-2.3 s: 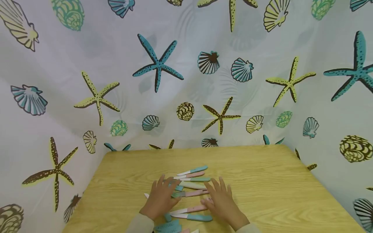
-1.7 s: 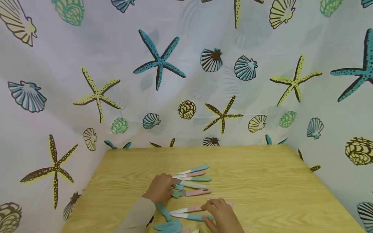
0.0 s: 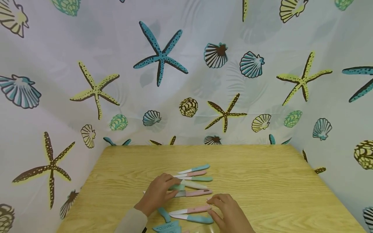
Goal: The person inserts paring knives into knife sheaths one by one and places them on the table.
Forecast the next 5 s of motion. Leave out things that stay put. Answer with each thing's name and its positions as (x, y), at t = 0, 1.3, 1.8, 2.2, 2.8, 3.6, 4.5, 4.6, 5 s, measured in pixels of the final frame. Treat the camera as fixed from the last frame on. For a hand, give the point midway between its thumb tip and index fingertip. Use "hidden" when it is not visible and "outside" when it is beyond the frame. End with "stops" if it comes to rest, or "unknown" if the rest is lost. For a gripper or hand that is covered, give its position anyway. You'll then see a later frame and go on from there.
green-handled paring knife: (198, 179) (198, 179) (198, 179) (193, 178) (195, 180) (196, 180) (200, 196) stops
green knife sheath: (177, 186) (171, 194) (170, 196) (171, 197) (170, 197) (172, 193) (176, 190) stops
left hand: (182, 184) (176, 191) (177, 193) (177, 194) (176, 194) (174, 190) (180, 188) stops
right hand: (208, 203) (205, 176) (201, 176) (201, 176) (201, 179) (205, 180) (211, 196) stops

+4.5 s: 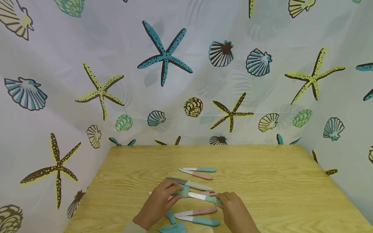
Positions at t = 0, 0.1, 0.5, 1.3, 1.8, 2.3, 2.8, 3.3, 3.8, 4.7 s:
green-handled paring knife: (206, 198) (206, 198) (207, 199) (208, 200) (206, 208) (217, 197) (237, 189) (236, 190) (237, 190) (234, 186)
green knife sheath: (181, 192) (181, 192) (180, 193) (195, 197) (195, 201) (202, 184) (231, 177) stops
left hand: (185, 190) (184, 190) (184, 191) (194, 194) (194, 198) (190, 191) (181, 195) (171, 193) stops
right hand: (217, 198) (218, 198) (219, 199) (211, 199) (206, 205) (217, 197) (236, 189) (238, 193) (238, 192) (228, 206)

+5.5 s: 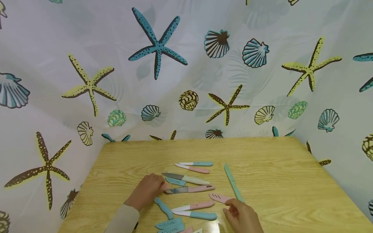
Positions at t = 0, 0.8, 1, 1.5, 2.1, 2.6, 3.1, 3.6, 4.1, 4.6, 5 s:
small pink knife with white blade: (192, 168) (192, 168) (192, 168) (191, 168) (193, 171) (195, 170) (198, 186) (199, 198) (202, 201) (201, 204) (200, 205)
small pink knife sheath: (165, 187) (165, 184) (166, 185) (164, 187) (165, 187) (166, 188) (170, 188) (171, 189) (175, 191) (174, 193) (174, 197)
left hand: (167, 183) (168, 182) (169, 182) (168, 184) (168, 184) (169, 184) (173, 185) (174, 186) (176, 187) (176, 189) (176, 192)
right hand: (222, 203) (202, 169) (199, 168) (197, 168) (198, 171) (201, 172) (208, 187) (209, 199) (211, 199) (212, 203) (210, 204)

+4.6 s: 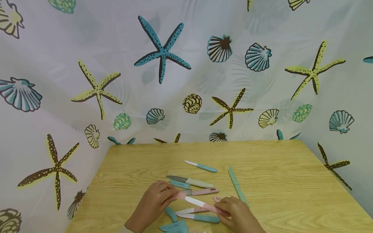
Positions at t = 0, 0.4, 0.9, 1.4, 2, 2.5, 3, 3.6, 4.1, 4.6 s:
small pink knife with white blade: (205, 206) (204, 207) (202, 208) (200, 207) (199, 208) (200, 208) (240, 186) (247, 189) stops
small pink knife sheath: (178, 194) (178, 198) (179, 200) (184, 203) (187, 205) (189, 205) (231, 172) (241, 176) stops
left hand: (180, 191) (180, 194) (181, 195) (186, 198) (189, 200) (190, 199) (179, 191) (191, 191) (201, 190) (214, 197)
right hand: (215, 205) (214, 207) (211, 205) (209, 205) (206, 206) (205, 207) (240, 188) (248, 193) (246, 190) (243, 198)

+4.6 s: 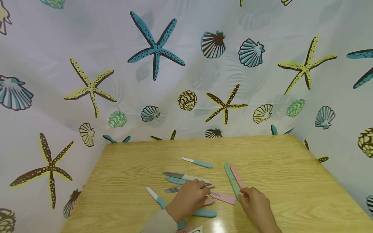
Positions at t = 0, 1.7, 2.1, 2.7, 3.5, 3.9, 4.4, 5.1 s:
wide pink slotted knife sheath: (223, 197) (230, 198) (227, 191) (200, 191) (162, 190) (156, 189) stops
left hand: (209, 192) (221, 192) (218, 194) unknown

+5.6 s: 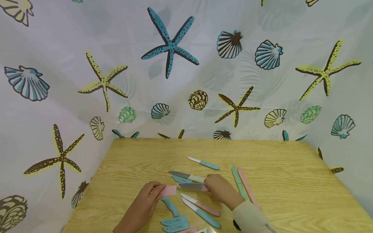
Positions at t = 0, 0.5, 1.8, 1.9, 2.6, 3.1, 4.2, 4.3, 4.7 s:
pink knife with steel blade: (203, 188) (214, 192) (216, 203) stops
wide pink slotted knife sheath: (167, 190) (174, 190) (177, 191) stops
left hand: (167, 186) (173, 185) stops
right hand: (210, 187) (219, 195) (221, 206) (220, 206) (219, 206) (221, 206) stops

